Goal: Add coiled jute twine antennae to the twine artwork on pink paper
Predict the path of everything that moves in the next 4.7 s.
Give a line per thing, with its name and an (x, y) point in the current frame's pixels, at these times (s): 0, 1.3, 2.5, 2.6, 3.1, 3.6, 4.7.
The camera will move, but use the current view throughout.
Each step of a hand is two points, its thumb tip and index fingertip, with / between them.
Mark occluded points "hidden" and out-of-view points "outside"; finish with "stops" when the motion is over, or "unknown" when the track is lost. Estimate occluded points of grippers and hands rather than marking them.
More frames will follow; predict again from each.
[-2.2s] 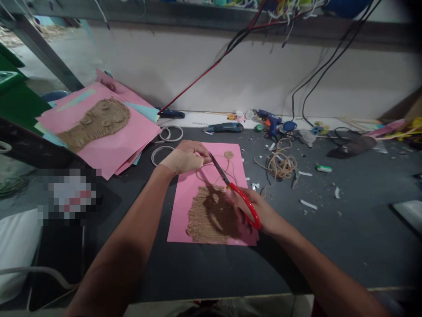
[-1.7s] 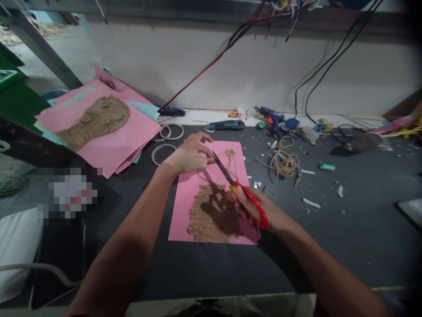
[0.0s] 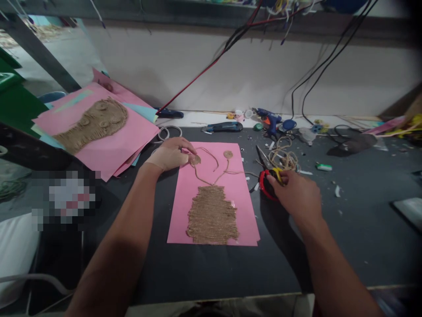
short piece of jute twine: (208, 153) (195, 152) stops
left hand: (196, 158)/(197, 156) (184, 162)/(185, 162) (189, 166)/(186, 165) (189, 165)/(186, 164) (186, 164)/(187, 164) (186, 164)/(187, 164) (192, 167)/(192, 150)
right hand: (270, 176)/(278, 177) (206, 165)/(206, 168) (201, 165)/(200, 167) (201, 165)/(200, 166) (209, 161)/(204, 155) (205, 163)/(202, 156) (203, 164)/(202, 161)

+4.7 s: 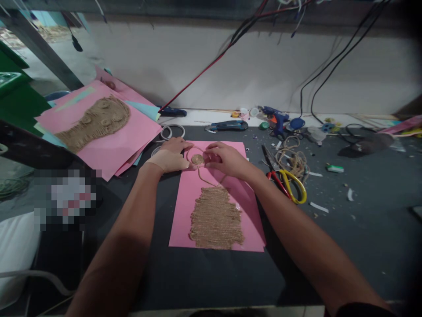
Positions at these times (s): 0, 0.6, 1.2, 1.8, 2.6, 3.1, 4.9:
left hand: (195, 167)/(195, 149) (195, 167)/(195, 152) (194, 166)/(193, 151) (189, 156)/(191, 145) (183, 142)/(183, 133) (190, 137)/(189, 127) (189, 170)/(185, 152)
right hand: (206, 164)/(206, 160) (207, 165)/(204, 158) (208, 165)/(204, 158) (218, 151)/(211, 148) (272, 126)/(273, 128) (275, 136)/(270, 138) unknown

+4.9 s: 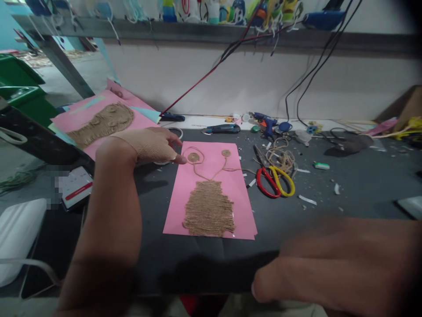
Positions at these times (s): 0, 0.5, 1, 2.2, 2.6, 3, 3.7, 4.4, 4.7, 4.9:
thin white tape roll: (162, 159) (164, 156) (166, 153) (198, 146) (198, 150) (199, 134) (202, 135) (201, 136) (191, 132) (189, 134)
left hand: (184, 160)/(181, 147) (178, 166)/(171, 163) (165, 163)/(165, 159) (201, 155)/(200, 151) (201, 159)/(203, 157) (201, 146)/(200, 143) (201, 148)/(204, 144) (201, 144)/(205, 141) (197, 141)/(198, 135) (194, 139)/(195, 133)

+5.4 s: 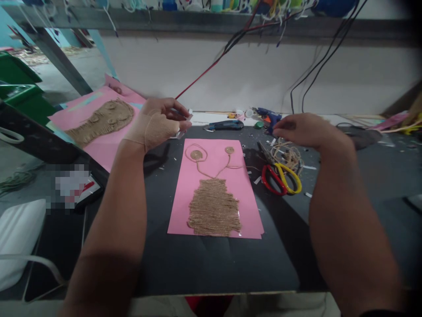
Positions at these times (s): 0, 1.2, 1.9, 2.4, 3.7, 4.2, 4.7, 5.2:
red and yellow scissors: (277, 173) hidden (244, 165) (242, 166) (243, 168) (242, 166) (240, 168) (237, 172)
thin white tape roll: (182, 126) (184, 131) (197, 144) (197, 147) (197, 150) (195, 149) (169, 146) (170, 153)
small snippet of white tape: hidden hidden hidden hidden hidden (209, 141) (208, 147) (204, 156)
left hand: (191, 127)/(189, 118) (195, 135)/(192, 127) (204, 144)/(203, 137) (203, 148)/(205, 139) (208, 151)/(211, 144) (207, 151)/(209, 143) (178, 149)/(182, 144) (202, 154)/(202, 153)

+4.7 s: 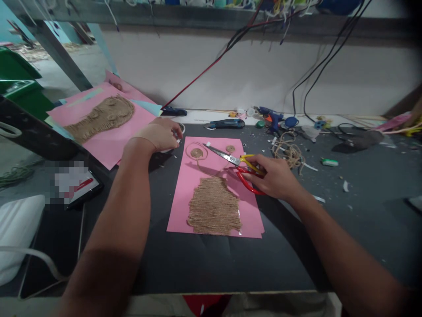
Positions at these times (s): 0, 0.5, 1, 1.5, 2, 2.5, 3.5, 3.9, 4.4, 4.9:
red and yellow scissors: (241, 166) (238, 170) (238, 171) (246, 163) (273, 162) (280, 166) stops
small snippet of white tape: (208, 144) (204, 153) (202, 156) (203, 145) hidden hidden (222, 170) (222, 173) (222, 173) (220, 160)
left hand: (178, 146)/(182, 141) (203, 152)/(203, 151) (205, 156)/(205, 155) (203, 149)/(204, 148) (199, 129)/(202, 126) (216, 150)/(214, 147) (215, 172)/(220, 168) (218, 179)/(222, 175) (217, 177)/(221, 171) (192, 154)/(190, 151)
right hand: (243, 173)/(243, 163) (241, 177)/(240, 168) (240, 177)/(239, 168) (248, 169)/(253, 161) (272, 162)/(282, 165) (246, 162)/(243, 158) (224, 171)/(220, 169) (224, 169)/(223, 170) (225, 169)/(224, 169) (221, 162)/(220, 160)

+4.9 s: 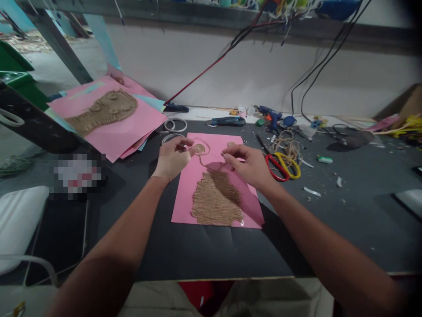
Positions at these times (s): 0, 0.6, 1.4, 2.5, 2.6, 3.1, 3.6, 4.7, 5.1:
left hand: (195, 149)/(193, 146) (194, 160)/(195, 157) (197, 151)/(197, 152) (194, 152)/(194, 156) (193, 152)/(194, 156) (193, 154)/(195, 157) (191, 151)/(193, 154) (193, 155)/(194, 155) (193, 157)/(195, 157)
right hand: (223, 156)/(222, 155) (206, 145)/(203, 144) (199, 149)/(198, 151) (203, 155)/(198, 152) stops

